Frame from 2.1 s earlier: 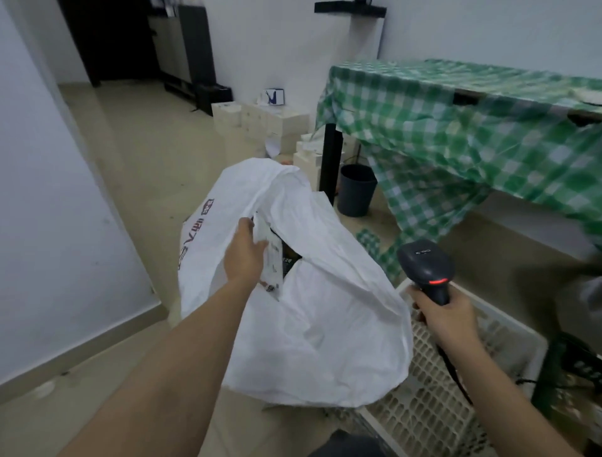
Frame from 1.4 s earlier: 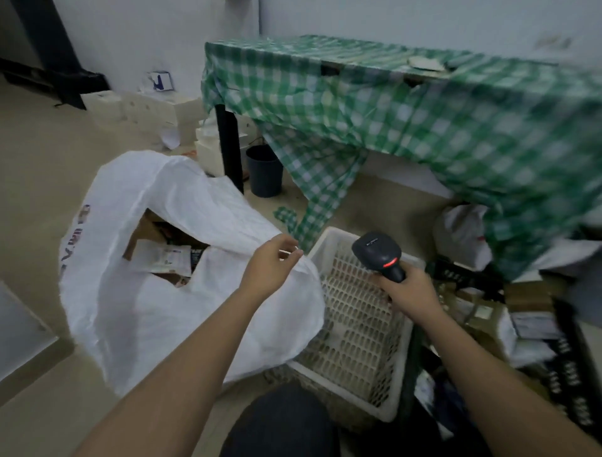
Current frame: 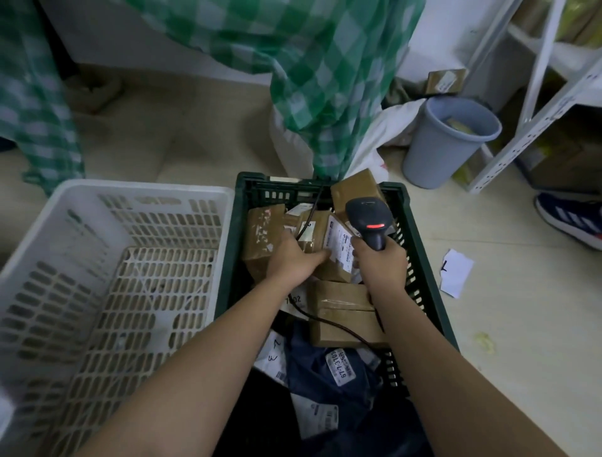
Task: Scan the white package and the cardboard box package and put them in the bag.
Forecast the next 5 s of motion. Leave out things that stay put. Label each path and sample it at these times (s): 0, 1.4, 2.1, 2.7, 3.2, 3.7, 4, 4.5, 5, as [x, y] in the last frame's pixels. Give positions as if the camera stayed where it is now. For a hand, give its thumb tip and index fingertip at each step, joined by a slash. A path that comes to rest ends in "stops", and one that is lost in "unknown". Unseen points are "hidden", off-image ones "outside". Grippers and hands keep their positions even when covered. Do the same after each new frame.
black barcode scanner: [370, 219] [85, 258] outside outside outside outside hidden hidden [111, 391]
cardboard box with yellow-cornered label: [325, 244] outside outside outside hidden outside outside outside outside
left hand: [330, 247]/[298, 230] outside outside unknown
right hand: [354, 239]/[357, 244] [72, 319]/[89, 325] outside/[34, 415] outside outside outside unknown

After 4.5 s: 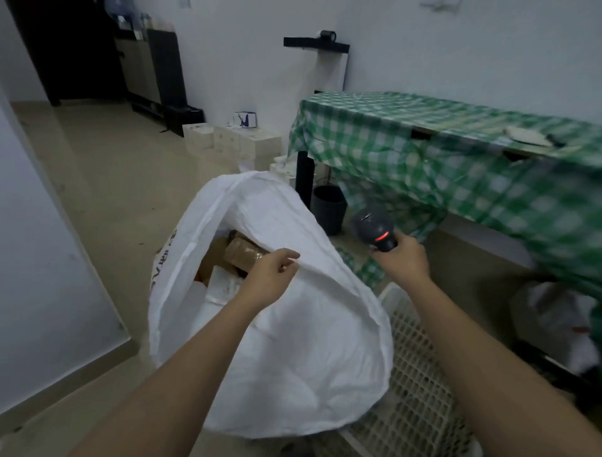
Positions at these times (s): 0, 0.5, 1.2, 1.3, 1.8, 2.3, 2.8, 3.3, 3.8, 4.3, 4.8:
black barcode scanner: [374, 229] outside outside outside outside outside outside [598, 431] [573, 417] [580, 441] [580, 425]
cardboard box with blue-marked label: [501, 400] [501, 400] [501, 400] [501, 400] [509, 402] [541, 428] [497, 411] [482, 414] [471, 379] [465, 375] [461, 367]
left hand: [296, 262]/[299, 254] [526, 393]/[519, 383] [566, 434]/[555, 421] [557, 435]/[543, 419] [569, 451]/[535, 406] outside/[566, 398] [495, 451]/[534, 406] [501, 393]/[477, 382] [484, 382]/[462, 360] [485, 382]/[464, 348] [478, 373]/[457, 340]
right hand: [372, 251]/[376, 247] outside outside outside outside outside outside [564, 432]/[580, 440] [563, 436]/[571, 437] outside outside

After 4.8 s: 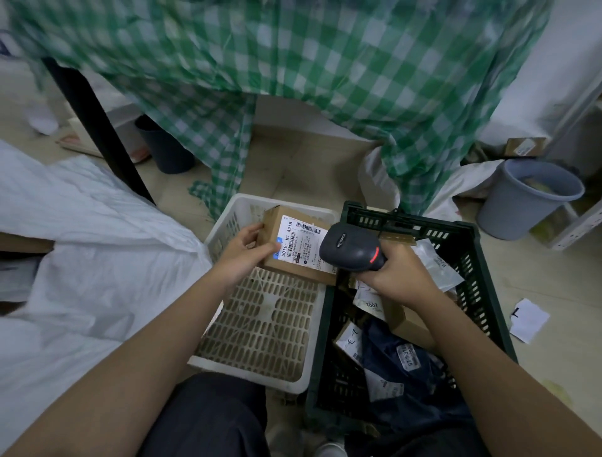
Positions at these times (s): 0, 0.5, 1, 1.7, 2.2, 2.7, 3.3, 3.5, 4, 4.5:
black barcode scanner: [351, 248] [195, 200] [93, 202] [32, 24] [10, 30] [73, 112] [403, 279] [432, 292] [413, 282] [440, 244]
large white woven sack: [89, 283] [89, 283] [89, 283] outside outside [30, 258] stops
cardboard box with blue-marked label: [301, 245] [112, 238] outside outside outside [36, 175] stops
white bubble mailer marked 7002: [370, 300] [370, 300] [370, 300] [370, 300] [370, 300] [370, 300] [370, 300] [370, 300] [368, 303] [392, 293]
left hand: [278, 243]/[264, 222] [15, 265]/outside outside outside outside outside [321, 264]/[317, 256] [367, 282]/[361, 275] [369, 299]/[358, 303] [373, 260]/[374, 261]
right hand: [356, 272]/[364, 269] [190, 233]/[205, 232] [106, 229]/[111, 224] [43, 65]/[56, 62] [31, 69]/[35, 65] [96, 145]/[104, 139] [418, 308]/[425, 312] [447, 316]/[453, 316] [422, 300]/[428, 300] [434, 264]/[441, 268]

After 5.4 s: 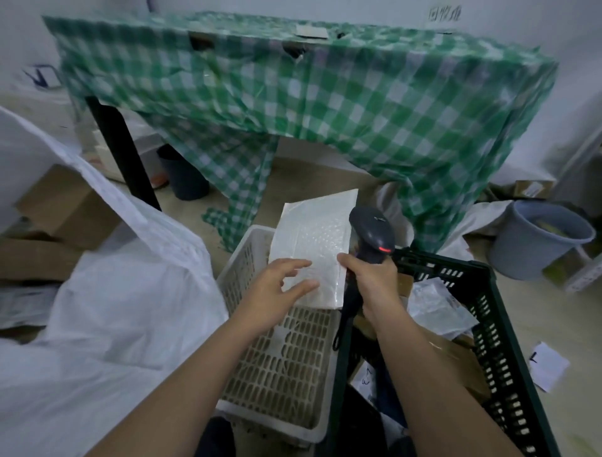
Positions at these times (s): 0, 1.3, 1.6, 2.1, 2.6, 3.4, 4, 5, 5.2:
black barcode scanner: [373, 234] [332, 263] [350, 257] [360, 258] [334, 270] [279, 238] [140, 194] [239, 211] [373, 243]
large white woven sack: [94, 292] [94, 292] [94, 292] [94, 292] [94, 292] [94, 292] [95, 295] [155, 303] [155, 303]
white bubble mailer marked 7002: [313, 249] [315, 307] [303, 316] [286, 253] [287, 248] [154, 263] hidden outside outside
left hand: [319, 281]/[315, 261] [289, 269]/[268, 230] [276, 274]/[274, 273] [247, 252]/[245, 246] [246, 249]/[244, 243] [91, 263]/[76, 252] outside [125, 203]/[114, 188] [286, 229]/[268, 226]
right hand: [336, 257]/[351, 249] [329, 297]/[334, 275] [343, 281]/[350, 261] [350, 283]/[360, 287] [337, 295]/[345, 303] [261, 267]/[271, 274] [139, 224]/[152, 230] [253, 236]/[258, 239] [385, 275]/[392, 276]

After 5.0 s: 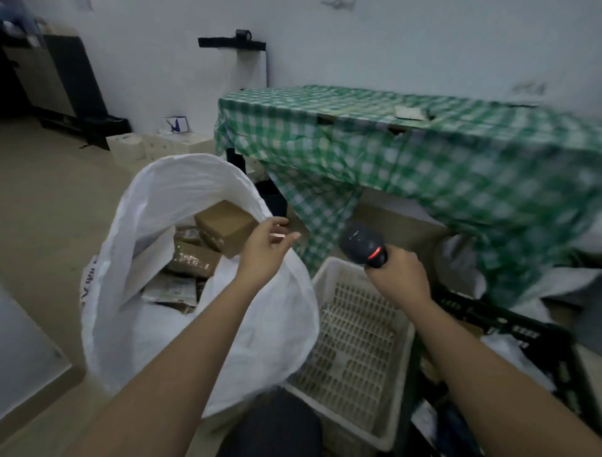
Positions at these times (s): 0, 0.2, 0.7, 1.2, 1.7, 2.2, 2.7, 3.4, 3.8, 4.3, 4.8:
black barcode scanner: [363, 246] [465, 284] [553, 363] [539, 367] [537, 303] [454, 341] [470, 322] [474, 321] [460, 331] [464, 344] [460, 325]
long cardboard box marked 5-2: [541, 416] [541, 416] [541, 416] [518, 407] [487, 323] [423, 343] [420, 336] [420, 348] [403, 333] [402, 320] [397, 315]
left hand: [298, 232]/[290, 221] [401, 263]/[384, 260] [501, 378]/[484, 363] [504, 407]/[477, 382] [461, 340]/[468, 298] [419, 355]/[406, 327] [414, 332]/[405, 306] [411, 324]/[410, 315] [393, 322]/[389, 308] [388, 311]/[384, 298] [389, 306]/[385, 294]
right hand: [370, 265]/[375, 267] [475, 310]/[481, 312] [549, 386]/[559, 391] [537, 386]/[544, 394] [513, 310]/[520, 316] [437, 364]/[446, 362] [450, 334]/[461, 337] [452, 339]/[465, 332] [455, 353]/[460, 347] [466, 370]/[477, 374] [457, 349]/[465, 352]

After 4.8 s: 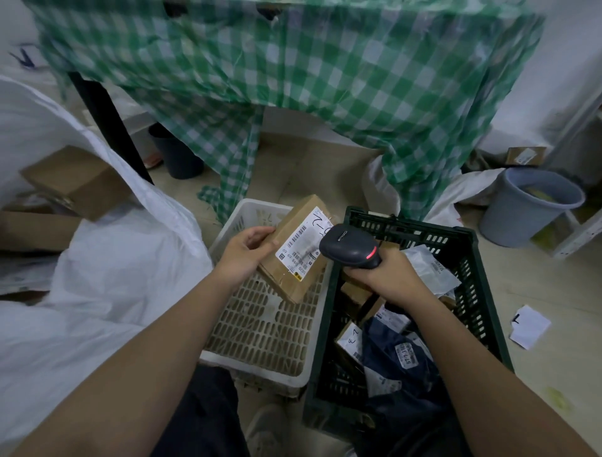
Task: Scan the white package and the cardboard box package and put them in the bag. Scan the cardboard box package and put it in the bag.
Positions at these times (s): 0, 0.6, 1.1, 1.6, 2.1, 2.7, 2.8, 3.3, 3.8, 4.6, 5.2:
black barcode scanner: [350, 246] [166, 188] [124, 147] [114, 117] [136, 142] [415, 239] [434, 246] [411, 238] [424, 248] [433, 230] [375, 227]
large white woven sack: [94, 254] [94, 254] [100, 263] [109, 253] [97, 261] stops
long cardboard box marked 5-2: [296, 248] [31, 200] [49, 181] [51, 169] [43, 172] stops
small cardboard box marked 1-3: [356, 291] [356, 291] [356, 291] [356, 291] [356, 291] [356, 291] [356, 291] [356, 291] [377, 267] [389, 249] [324, 248]
left hand: [278, 241]/[275, 228] outside [3, 220]/outside [32, 198]/outside [34, 181]/[49, 170] [334, 231]/[339, 228] [354, 239]/[357, 236] [371, 267]/[369, 261] [379, 281]/[368, 255] [382, 264]/[376, 240] [316, 268]/[319, 237]
right hand: [347, 272]/[356, 272] [152, 215]/[173, 211] [128, 170]/[129, 162] [112, 140]/[115, 125] [136, 171]/[145, 163] [410, 269]/[425, 275] [430, 272]/[442, 280] [406, 250]/[408, 259] [415, 259]/[420, 263] [416, 242]/[424, 245] [350, 233]/[363, 234]

